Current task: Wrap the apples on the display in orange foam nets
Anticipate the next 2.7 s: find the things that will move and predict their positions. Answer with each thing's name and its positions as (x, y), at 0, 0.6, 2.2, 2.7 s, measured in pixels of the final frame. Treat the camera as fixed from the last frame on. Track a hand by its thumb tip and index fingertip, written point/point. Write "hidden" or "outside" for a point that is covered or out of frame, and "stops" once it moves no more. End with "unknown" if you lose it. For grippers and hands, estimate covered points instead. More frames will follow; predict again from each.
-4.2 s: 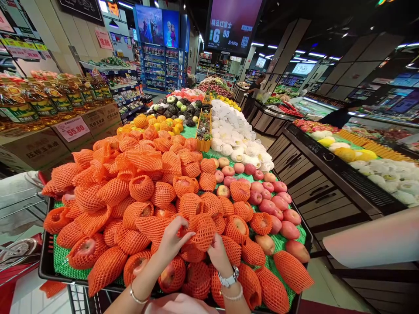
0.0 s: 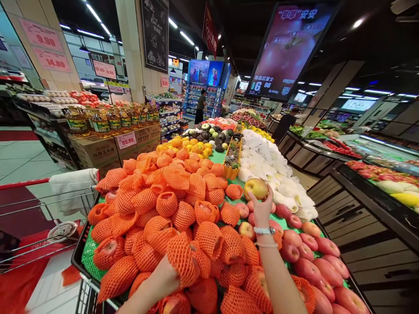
orange foam net: (183, 259) (185, 265) (192, 250) (192, 257)
yellow-red apple: hidden (206, 257) (209, 246) (206, 245)
left hand: (186, 266)/(200, 264) (194, 266)/(209, 240) unknown

